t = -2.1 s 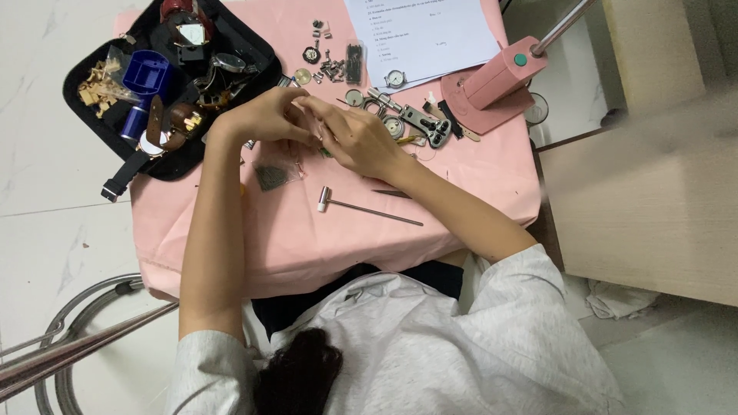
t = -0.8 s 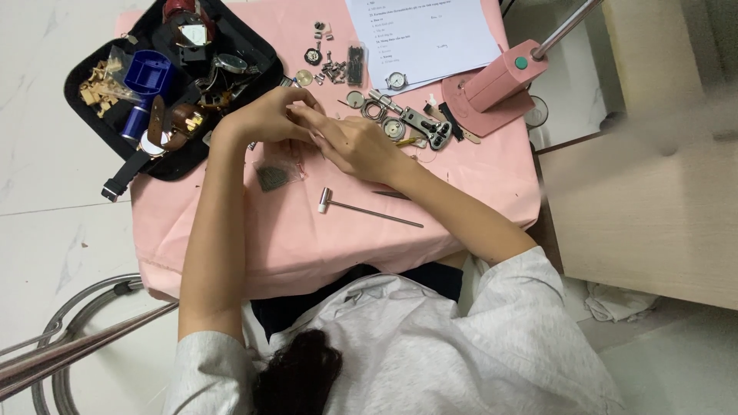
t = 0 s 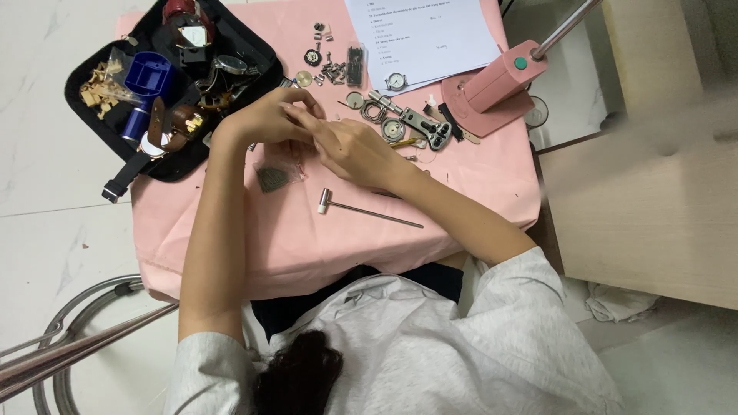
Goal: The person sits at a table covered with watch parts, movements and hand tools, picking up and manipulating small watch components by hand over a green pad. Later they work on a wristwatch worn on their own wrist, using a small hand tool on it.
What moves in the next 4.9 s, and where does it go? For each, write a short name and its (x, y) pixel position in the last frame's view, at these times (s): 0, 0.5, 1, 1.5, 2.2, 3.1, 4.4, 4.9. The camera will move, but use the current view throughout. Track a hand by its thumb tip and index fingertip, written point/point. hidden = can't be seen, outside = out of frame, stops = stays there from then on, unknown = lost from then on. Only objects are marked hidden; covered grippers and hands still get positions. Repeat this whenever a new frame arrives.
small thin metal screwdriver: hidden hidden hidden hidden hidden hidden (504, 154) (471, 194)
left hand: (314, 143)/(317, 118) (315, 143)/(319, 118) (313, 141)/(318, 118) (313, 141)/(317, 118) (315, 141)/(318, 117) (316, 141)/(315, 118) (304, 73)/(294, 102) (200, 226)/(186, 229)
right hand: (321, 142)/(297, 107) (318, 140)/(300, 107) (317, 138)/(299, 106) (316, 140)/(296, 107) (320, 141)/(295, 110) (320, 145)/(294, 120) (491, 157)/(494, 109) (484, 188)/(510, 159)

